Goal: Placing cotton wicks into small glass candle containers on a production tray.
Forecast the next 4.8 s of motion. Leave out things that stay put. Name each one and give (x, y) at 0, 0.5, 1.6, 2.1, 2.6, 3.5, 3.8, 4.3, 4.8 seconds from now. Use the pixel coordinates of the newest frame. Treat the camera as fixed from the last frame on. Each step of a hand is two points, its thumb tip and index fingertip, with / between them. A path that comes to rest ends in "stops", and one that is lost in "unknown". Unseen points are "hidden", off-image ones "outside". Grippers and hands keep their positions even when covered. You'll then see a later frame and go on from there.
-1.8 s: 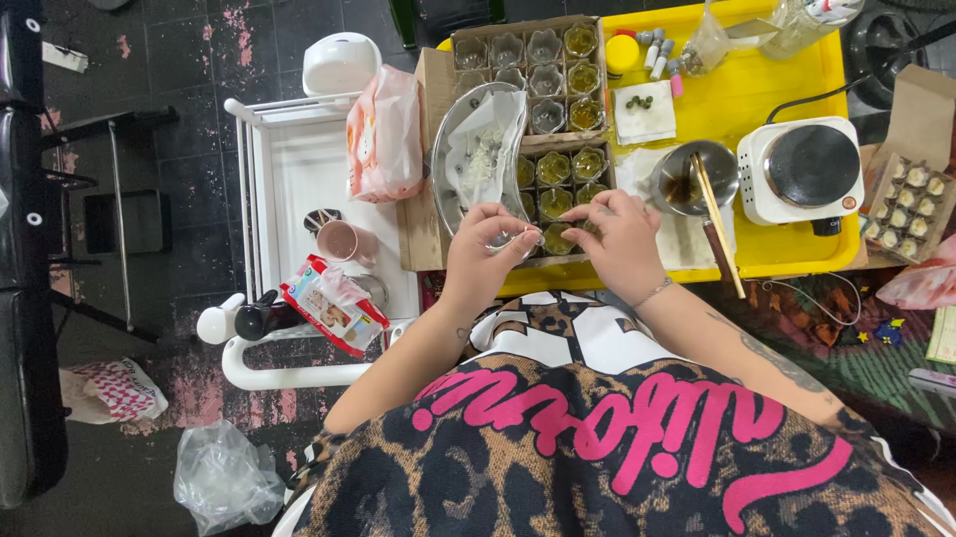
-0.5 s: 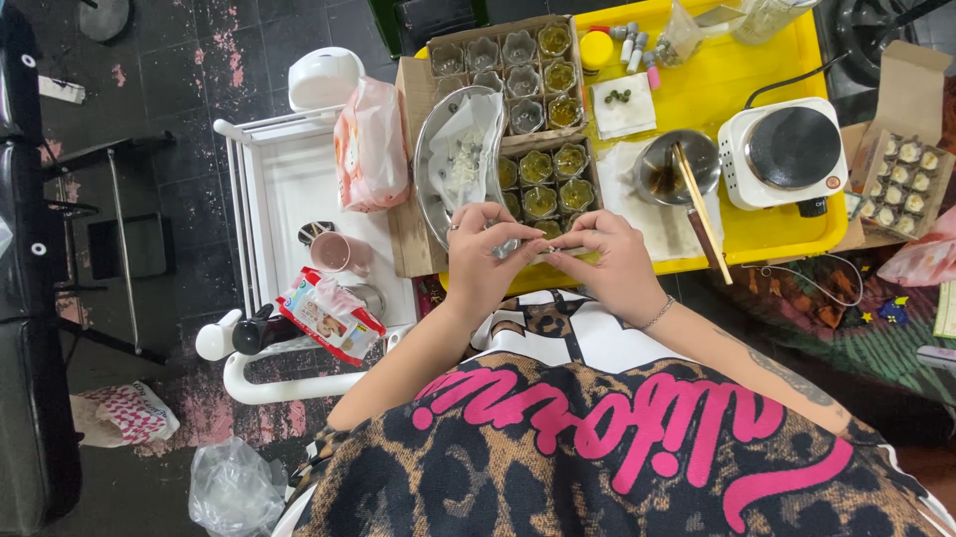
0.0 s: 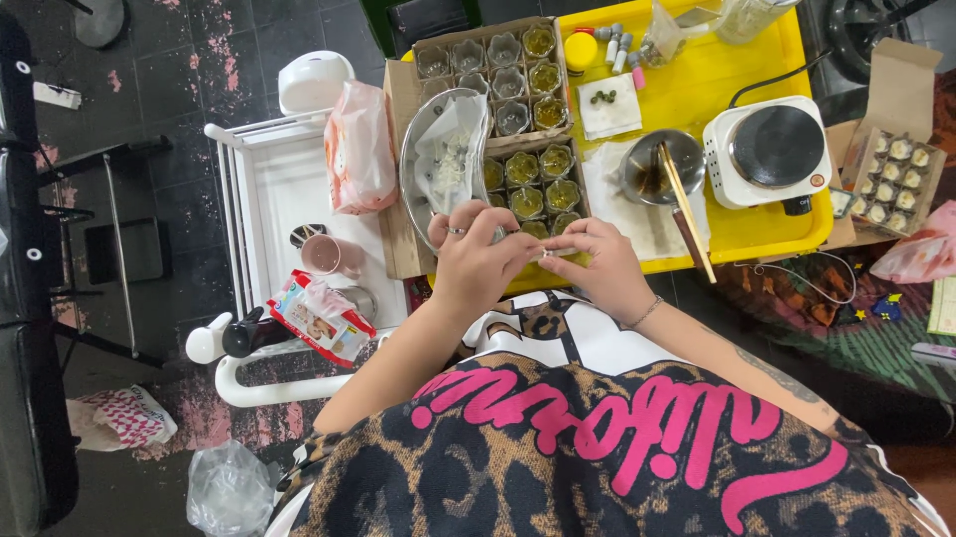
short cotton wick: (542, 251) (526, 233) (530, 236) stops
left hand: (535, 252)/(530, 248) (516, 240)/(515, 239) (522, 242)/(520, 239) (521, 244)/(521, 240) (522, 243)/(521, 238) (514, 216)/(512, 204) (435, 188)/(428, 176) (459, 160)/(446, 152) (459, 159)/(462, 145)
right hand: (546, 266)/(546, 244) (578, 266)/(580, 243) (583, 268)/(582, 252) (579, 271)/(578, 254) (581, 271)/(579, 254) (582, 268)/(580, 254) (581, 265)/(575, 251) (569, 265)/(566, 253) (570, 268)/(567, 255)

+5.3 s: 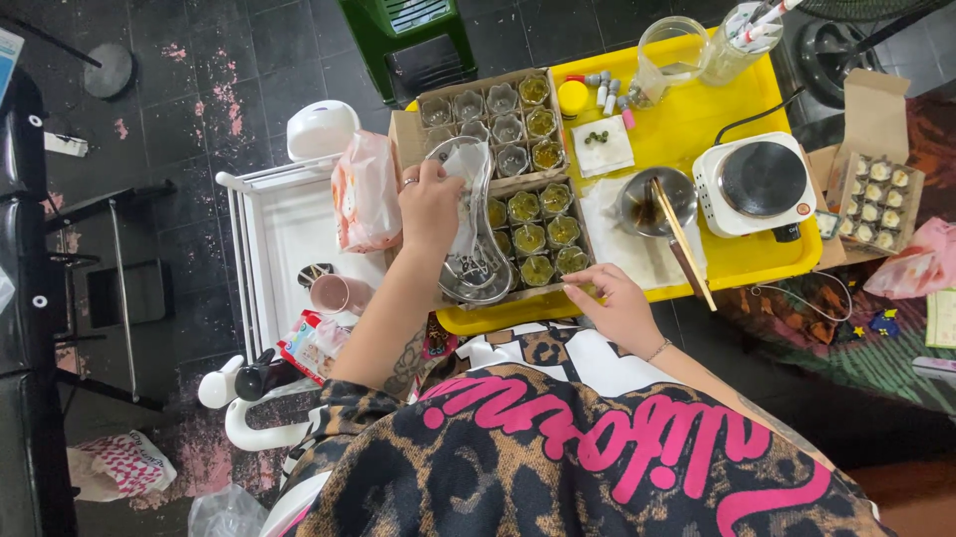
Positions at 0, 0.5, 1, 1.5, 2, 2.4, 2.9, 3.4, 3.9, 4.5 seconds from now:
short cotton wick: hidden hidden hidden hidden hidden (468, 197) (511, 253) (522, 257) (539, 260) (542, 257)
left hand: (455, 194)/(462, 186) (451, 180)/(455, 174) (455, 187)/(456, 182) (455, 188)/(454, 185) (454, 186)/(453, 184) (472, 200)/(462, 192) (511, 264)/(503, 252) (517, 270)/(510, 257) (523, 265)/(518, 254) (529, 263)/(525, 256)
right hand: (569, 292)/(567, 280) (574, 294)/(571, 282) (571, 295)/(567, 283) (570, 300)/(566, 287) (572, 300)/(568, 288) (573, 285)/(568, 272) (518, 271)/(520, 243) (534, 263)/(526, 249) (552, 271)/(548, 257) (563, 277)/(551, 254)

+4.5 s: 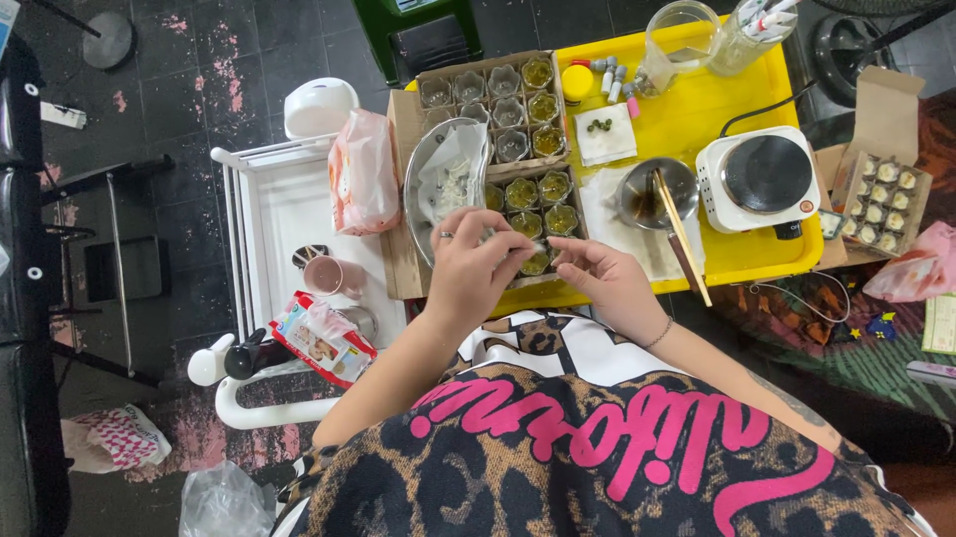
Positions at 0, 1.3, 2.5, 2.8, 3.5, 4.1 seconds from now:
short cotton wick: (541, 248) (543, 150) stops
left hand: (527, 254)/(523, 246) (530, 149)/(535, 147) (526, 154)/(533, 153) (527, 155)/(534, 152) (524, 132)/(533, 127) (444, 187)/(446, 179)
right hand: (561, 270)/(550, 246) (608, 297)/(593, 289) (602, 299)/(588, 292) (601, 301)/(587, 292) (602, 302)/(588, 295) (584, 298)/(570, 291)

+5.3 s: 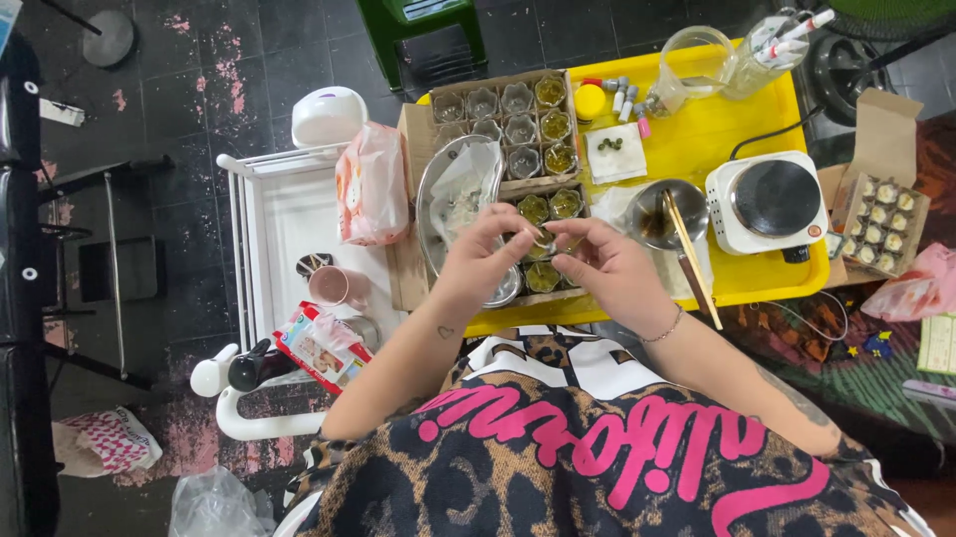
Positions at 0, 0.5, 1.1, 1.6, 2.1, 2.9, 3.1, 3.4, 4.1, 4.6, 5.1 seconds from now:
short cotton wick: (539, 234) (569, 251) (577, 185) (561, 128) (561, 134) (559, 130) (560, 127) stops
left hand: (530, 243)/(532, 238) (552, 250)/(551, 245) (557, 199)/(552, 197) (540, 135)/(543, 133) (540, 139)/(544, 139) (537, 141)/(542, 139) (538, 142)/(542, 129) (551, 129)/(546, 121) (461, 209)/(460, 197) (477, 206)/(458, 193) (458, 201)/(452, 197)
right hand: (557, 264)/(550, 231) (567, 267)/(566, 250) (600, 264)/(596, 240) (611, 287)/(604, 276) (607, 295)/(599, 283) (606, 293)/(596, 282) (606, 296)/(597, 284) (606, 297)/(598, 286) (597, 301)/(589, 290) (596, 311)/(586, 299) (594, 311)/(586, 300)

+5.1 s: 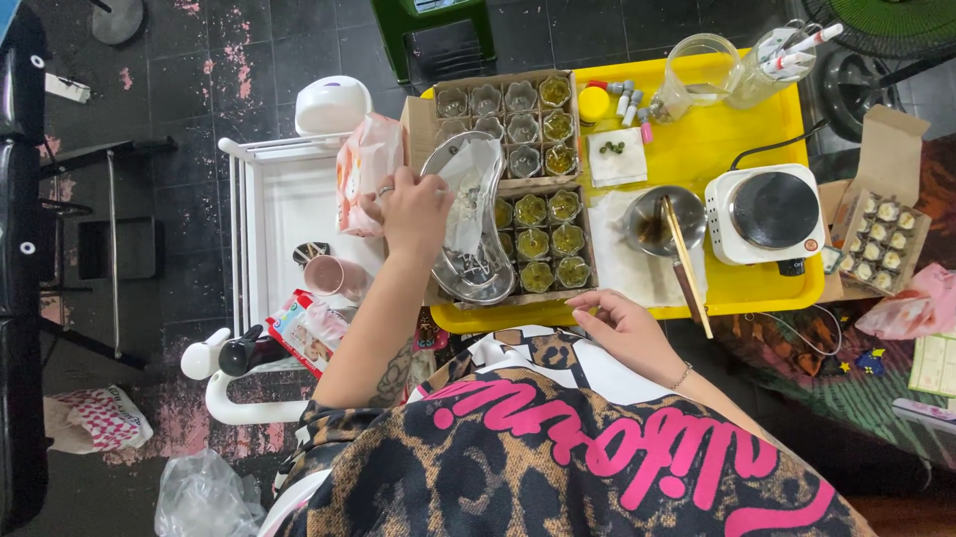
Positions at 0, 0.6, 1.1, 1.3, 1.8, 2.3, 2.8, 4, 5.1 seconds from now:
short cotton wick: hidden hidden (464, 187) (480, 203) (530, 267) (539, 285) (533, 282) (514, 253) (536, 247)
left hand: (449, 199)/(443, 195) (462, 189)/(459, 187) (461, 191)/(461, 188) (479, 206)/(476, 199) (501, 284)/(512, 287) (518, 303)/(518, 292) (515, 306)/(514, 297) (504, 252)/(521, 248) (528, 255)/(538, 247)
right hand: (578, 318)/(571, 306) (576, 321)/(569, 309) (582, 314)/(571, 303) (580, 292)/(570, 279) (547, 258)/(543, 249) (555, 276)/(542, 259) (552, 280)/(545, 282) (533, 257)/(529, 245) (547, 248)/(552, 242)

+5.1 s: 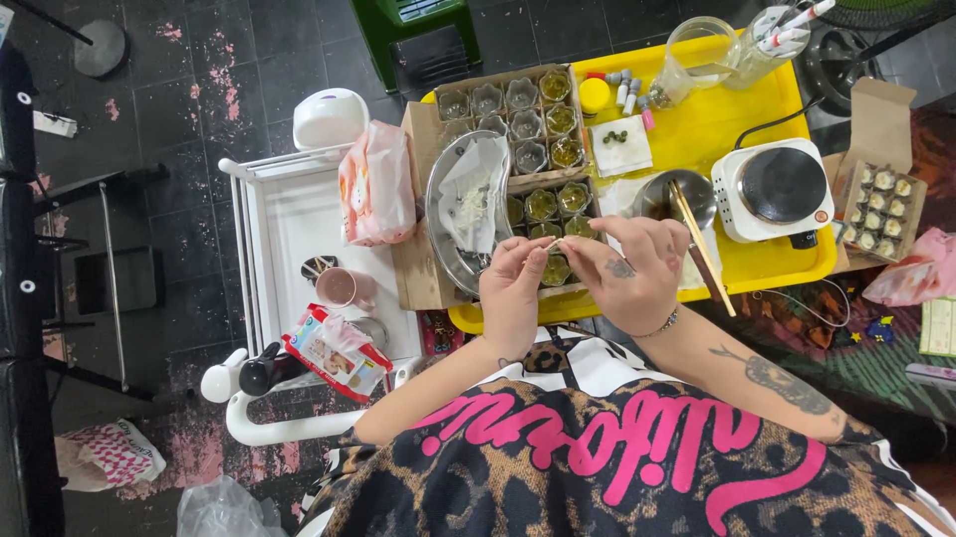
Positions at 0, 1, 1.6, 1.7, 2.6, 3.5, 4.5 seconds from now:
steel kidney dish with paper and wicks: (469, 210) (469, 210) (469, 210) (469, 210) (469, 210) (468, 226) (509, 154)
short cotton wick: (553, 243) (575, 120) (557, 105) stops
left hand: (541, 252)/(550, 243) (470, 268)/(473, 258) (447, 285)/(447, 278) (448, 284)/(446, 277) (438, 284)/(433, 273) (432, 251)/(412, 223) (467, 136)/(470, 93)
right hand: (566, 243)/(573, 236) (582, 123)/(596, 119) (561, 103)/(570, 99) (559, 105)/(568, 102) (555, 113)/(564, 101) (694, 244)/(673, 236) (705, 281)/(674, 285)

